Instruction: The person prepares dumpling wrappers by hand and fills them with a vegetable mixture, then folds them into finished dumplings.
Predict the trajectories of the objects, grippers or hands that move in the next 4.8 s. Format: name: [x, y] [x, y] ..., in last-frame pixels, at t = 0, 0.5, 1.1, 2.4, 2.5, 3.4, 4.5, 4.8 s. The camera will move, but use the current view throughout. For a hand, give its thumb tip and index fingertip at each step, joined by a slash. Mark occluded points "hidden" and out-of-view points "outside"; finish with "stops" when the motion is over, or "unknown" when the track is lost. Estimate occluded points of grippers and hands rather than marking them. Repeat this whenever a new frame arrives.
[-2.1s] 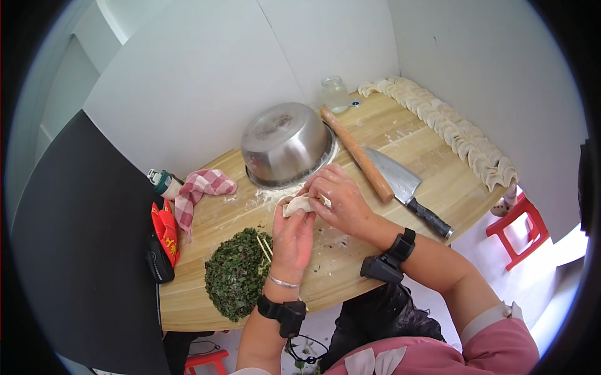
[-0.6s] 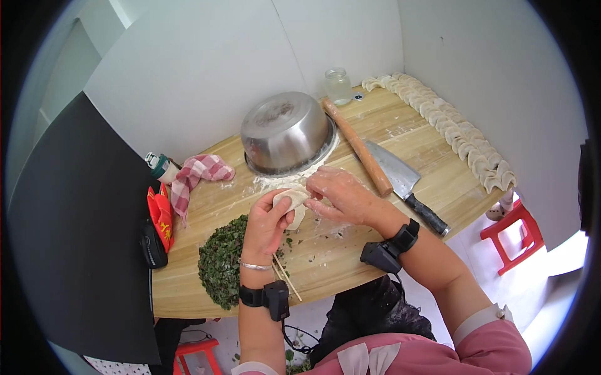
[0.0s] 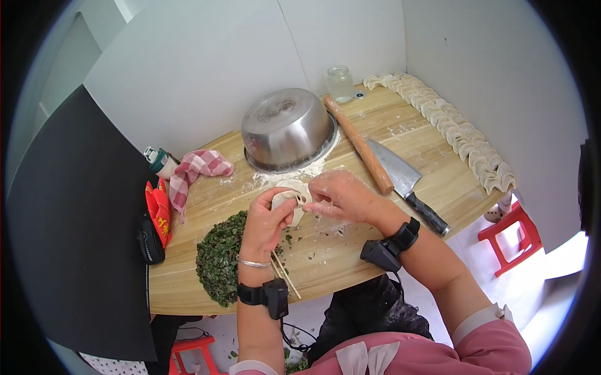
filled dumpling: [288, 199] [288, 199] [290, 201] [300, 203] [296, 203] [297, 203] [299, 183] [301, 186]
left hand: [294, 199]/[293, 189] [295, 198]/[295, 190] [299, 200]/[299, 194] [303, 208]/[302, 197] [303, 208]/[303, 197] [305, 208]/[304, 191] [295, 191]/[300, 177] [289, 190]/[294, 177]
right hand: [312, 202]/[322, 197] [310, 204]/[319, 199] [310, 205]/[317, 198] [311, 208]/[320, 199] [310, 209]/[318, 201] [310, 210]/[309, 201] [308, 189]/[318, 188] [308, 189]/[318, 193]

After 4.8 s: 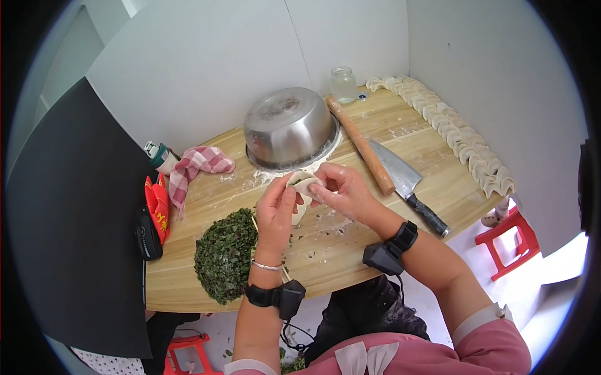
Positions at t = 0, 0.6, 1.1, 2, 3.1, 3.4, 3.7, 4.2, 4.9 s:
filled dumpling: [304, 184] [304, 186] [304, 188] [304, 190] [306, 193] [307, 193] [308, 194] [297, 195] [310, 198]
left hand: [292, 188]/[297, 175] [287, 188]/[294, 177] [296, 190]/[302, 175] [303, 193]/[307, 180] [305, 196]/[306, 186] [307, 195]/[306, 186] [307, 196]/[305, 191] [288, 189]/[286, 186] [297, 190]/[297, 200]
right hand: [311, 187]/[321, 191] [316, 191]/[327, 190] [314, 191]/[326, 193] [313, 193]/[327, 197] [317, 195]/[324, 192] [319, 196]/[323, 192] [318, 198]/[323, 192] [311, 198]/[309, 170] [309, 191]/[307, 191]

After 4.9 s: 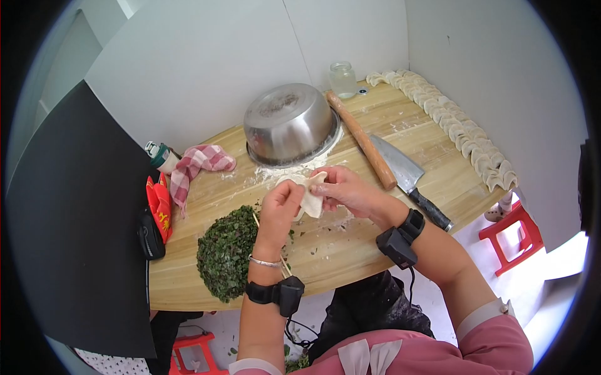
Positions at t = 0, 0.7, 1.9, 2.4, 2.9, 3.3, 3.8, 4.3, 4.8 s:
filled dumpling: [311, 194] [312, 208] [317, 205] [318, 203] [313, 196] [309, 193] [309, 192] [309, 188] [314, 185]
left hand: [298, 186]/[298, 196] [285, 184]/[288, 208] [301, 189]/[300, 205] [298, 187]/[298, 204] [300, 186]/[301, 201] [291, 191]/[295, 200] [299, 187]/[298, 205] [293, 186]/[294, 210] [299, 188]/[300, 203]
right hand: [310, 187]/[307, 187] [307, 208]/[306, 211] [309, 200]/[307, 205] [310, 191]/[310, 197] [312, 185]/[303, 184] [310, 192]/[307, 184] [315, 179]/[312, 184] [319, 169]/[313, 174] [319, 166]/[317, 173]

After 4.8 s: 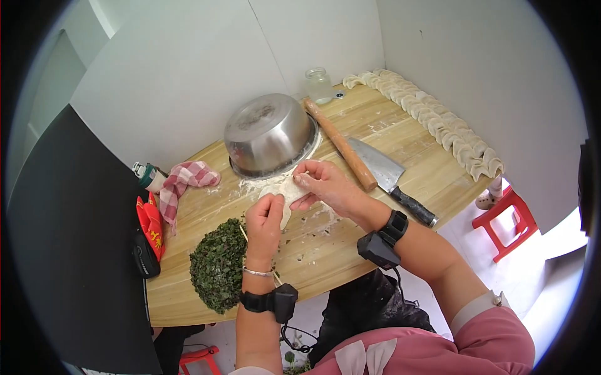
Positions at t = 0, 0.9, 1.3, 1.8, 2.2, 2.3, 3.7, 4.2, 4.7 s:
filled dumpling: [292, 193] [287, 197] [282, 196] [286, 196] [296, 186] [295, 188] hidden [360, 81] [360, 81]
left hand: [278, 197]/[281, 212] [273, 192]/[287, 187] [289, 199]/[288, 185] [282, 201]/[273, 179] [289, 201]/[283, 196] [292, 202]/[288, 204] unknown
right hand: [295, 175]/[294, 182] [293, 188]/[294, 194] [296, 185]/[300, 185] [292, 202]/[287, 179] [302, 190]/[295, 177] [301, 194]/[294, 182] unknown

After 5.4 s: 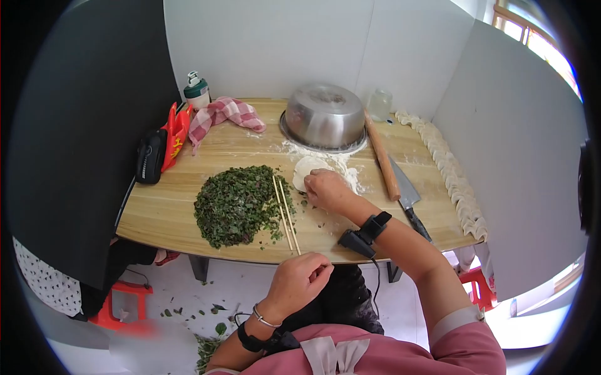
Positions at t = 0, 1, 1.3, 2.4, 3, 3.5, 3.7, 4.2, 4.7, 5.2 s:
round dough wrapper: [308, 172] [309, 171] [321, 152] [304, 168] [236, 174] [234, 220] [246, 226] [259, 235] [256, 235] [254, 238]
pair of wooden chopsticks: [285, 214] [285, 214] [285, 214] [285, 214] [285, 214] [291, 206] [294, 207] [293, 189] [346, 173] [356, 186]
left hand: [329, 268]/[325, 268] [323, 266]/[320, 267] [323, 266]/[320, 266] [277, 150]/[310, 147] [227, 168]/[233, 159] [219, 213]/[229, 202] [234, 220]/[244, 210] [250, 226]/[261, 217] [245, 227]/[258, 217] [243, 230]/[254, 219]
right hand: [311, 191]/[312, 189] [317, 172]/[319, 172] [327, 143]/[328, 145] [331, 147]/[319, 146] [290, 228]/[303, 221] [294, 227]/[301, 223] [300, 222]/[306, 219] [303, 199]/[306, 200] [360, 191]/[361, 185] [342, 238]/[357, 207]

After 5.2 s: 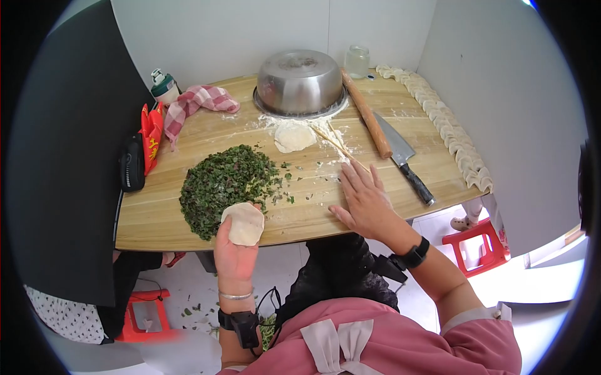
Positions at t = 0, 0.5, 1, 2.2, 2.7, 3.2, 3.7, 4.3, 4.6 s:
round dough wrapper: [243, 223] [242, 226] [244, 222] [218, 250] [218, 271] [225, 268] [224, 273] [229, 270] [249, 271]
left hand: [228, 218]/[238, 204] [224, 220]/[235, 207] [227, 215]/[239, 202] [201, 247]/[204, 229] [199, 268]/[203, 255] [206, 263]/[211, 253] [209, 267]/[211, 255] [213, 267]/[222, 251] [237, 267]/[241, 253]
right hand: [334, 207]/[345, 172] [303, 186]/[322, 150] [272, 195]/[285, 160] [274, 201]/[280, 163] [283, 250]/[275, 208] [274, 271]/[258, 234] [274, 266]/[254, 233] [272, 205]/[258, 188] [264, 151]/[260, 149]

